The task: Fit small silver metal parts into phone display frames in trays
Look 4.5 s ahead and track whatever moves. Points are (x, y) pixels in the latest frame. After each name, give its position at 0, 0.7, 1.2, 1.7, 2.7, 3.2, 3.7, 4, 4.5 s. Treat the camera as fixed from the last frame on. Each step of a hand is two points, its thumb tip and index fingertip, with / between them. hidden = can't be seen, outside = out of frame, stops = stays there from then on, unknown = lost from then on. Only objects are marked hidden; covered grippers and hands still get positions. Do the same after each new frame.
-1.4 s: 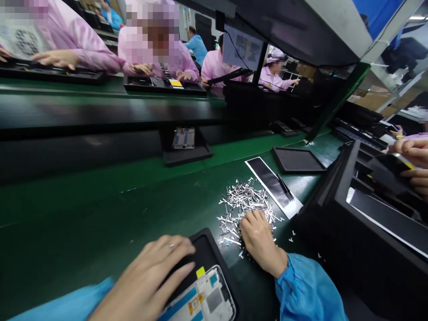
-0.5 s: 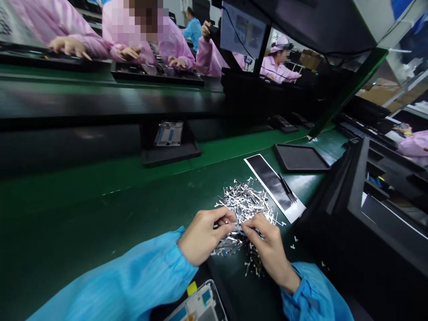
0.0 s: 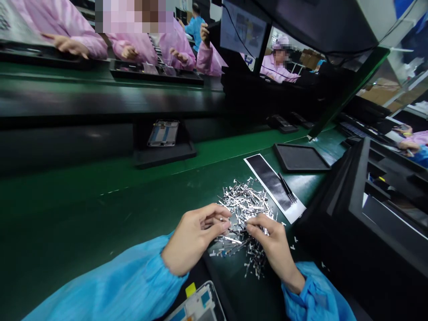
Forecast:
small silver metal part: (246, 224) (235, 233) (245, 234) (246, 246) (171, 302) (181, 302) (184, 298) (189, 297) (188, 297)
left hand: (234, 223)/(231, 221) (230, 226)/(233, 228) (245, 233)/(246, 234) (244, 248)/(247, 262) (165, 303)/(169, 317) (176, 305)/(185, 312) (175, 303)/(184, 312) (173, 302)/(185, 312) (166, 303)/(182, 314)
right hand: (249, 224)/(245, 226) (239, 238)/(237, 246) (239, 241)/(243, 259) (254, 245)/(248, 255) (301, 311)/(291, 290) unknown

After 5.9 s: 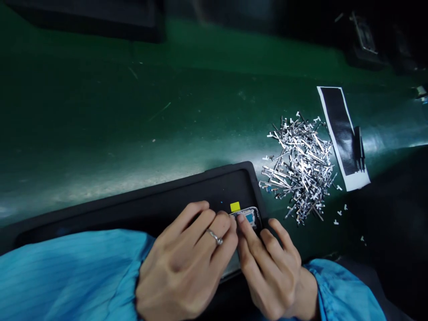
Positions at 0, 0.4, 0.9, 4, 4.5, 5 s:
left hand: (222, 235)/(236, 227) (223, 219)/(230, 230) (211, 221)/(233, 227) unknown
right hand: (251, 268)/(237, 241) (252, 266)/(236, 242) (248, 267)/(235, 242) (299, 191)/(291, 182) (296, 184)/(292, 188) (321, 178)/(316, 186)

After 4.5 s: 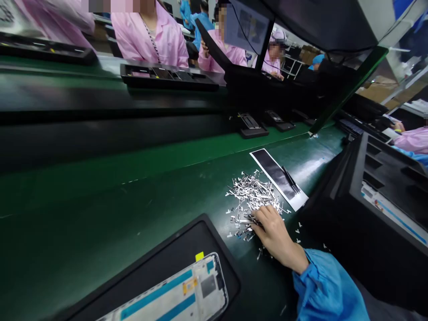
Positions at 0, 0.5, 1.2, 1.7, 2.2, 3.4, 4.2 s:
small silver metal part: hidden (256, 213) (257, 217) (255, 223) (258, 240) (235, 256) (175, 264)
right hand: (254, 221)/(252, 226) (258, 211)/(259, 217) (258, 221)/(257, 216) (263, 213)/(259, 223) (265, 237)/(260, 249) (308, 241)/(304, 243) (215, 303)/(210, 282)

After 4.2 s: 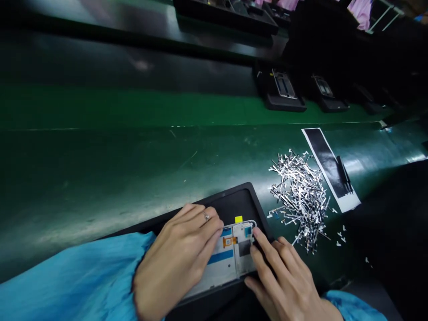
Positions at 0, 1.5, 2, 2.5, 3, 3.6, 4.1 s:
small silver metal part: (224, 226) (230, 218) (230, 218) (230, 217) (229, 217) (228, 218) (222, 219)
left hand: (219, 222)/(221, 235) (222, 212)/(227, 228) (223, 211)/(229, 227) (221, 214)/(229, 228) (220, 218)/(229, 227) (213, 221)/(224, 227) (206, 215)/(218, 228)
right hand: (255, 275)/(250, 252) (242, 264)/(230, 238) (244, 262)/(230, 238) (248, 258)/(229, 237) (249, 257)/(230, 238) (249, 253)/(230, 240) (245, 250)/(226, 237)

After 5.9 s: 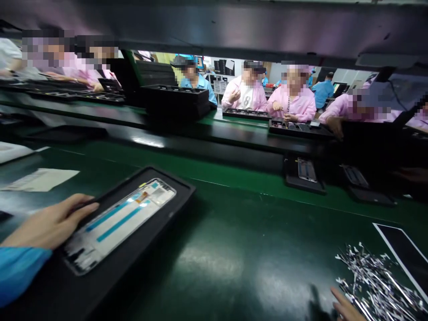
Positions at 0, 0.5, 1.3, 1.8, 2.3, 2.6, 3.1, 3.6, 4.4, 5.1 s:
black tray with phone display frame: (117, 232) hidden hidden hidden hidden hidden hidden hidden hidden (206, 211)
black tray with phone display frame: (305, 174) (305, 174) (285, 171) (292, 207) (304, 272) (304, 272) (304, 272) (304, 272) (304, 272) outside
small silver metal part: hidden hidden hidden hidden (388, 316) (388, 310) (386, 310) (396, 320) (318, 257) hidden
left hand: (102, 201)/(104, 204) (233, 179)/(229, 175) (264, 165)/(258, 160) unknown

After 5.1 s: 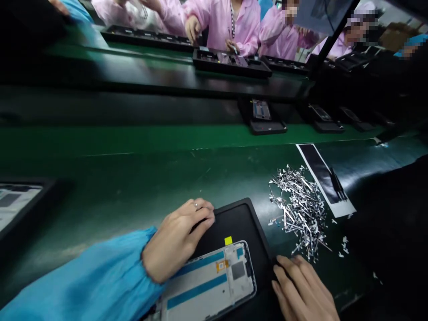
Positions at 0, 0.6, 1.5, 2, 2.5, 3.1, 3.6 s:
black tray with phone display frame: (204, 269) (190, 269) stops
left hand: (214, 217)/(216, 226) (210, 235)/(221, 246) (222, 237)/(229, 255) (224, 241)/(230, 252) (220, 242)/(230, 250) (213, 253)/(225, 250) (215, 247)/(228, 247)
right hand: (274, 283)/(267, 273) (253, 277)/(244, 277) (245, 286)/(233, 267) (244, 294)/(232, 277) stops

